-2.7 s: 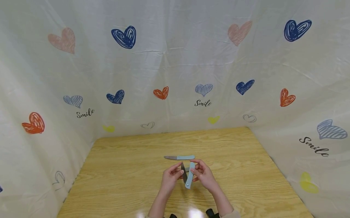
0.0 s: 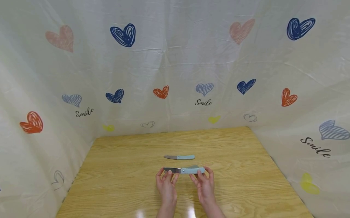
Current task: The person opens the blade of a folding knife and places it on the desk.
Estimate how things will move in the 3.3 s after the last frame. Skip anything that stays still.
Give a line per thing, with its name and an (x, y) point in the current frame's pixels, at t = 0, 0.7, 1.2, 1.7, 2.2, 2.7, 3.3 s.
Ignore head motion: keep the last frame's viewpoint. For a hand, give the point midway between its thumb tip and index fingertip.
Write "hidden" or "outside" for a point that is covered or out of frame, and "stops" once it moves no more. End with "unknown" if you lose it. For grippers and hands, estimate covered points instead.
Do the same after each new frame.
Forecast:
light blue folding knife: (184, 171) (184, 170) (183, 170) (183, 174) (183, 185) stops
left hand: (164, 171) (163, 172) (164, 173) (164, 180) (165, 192) stops
right hand: (200, 170) (199, 171) (199, 172) (199, 179) (198, 187) stops

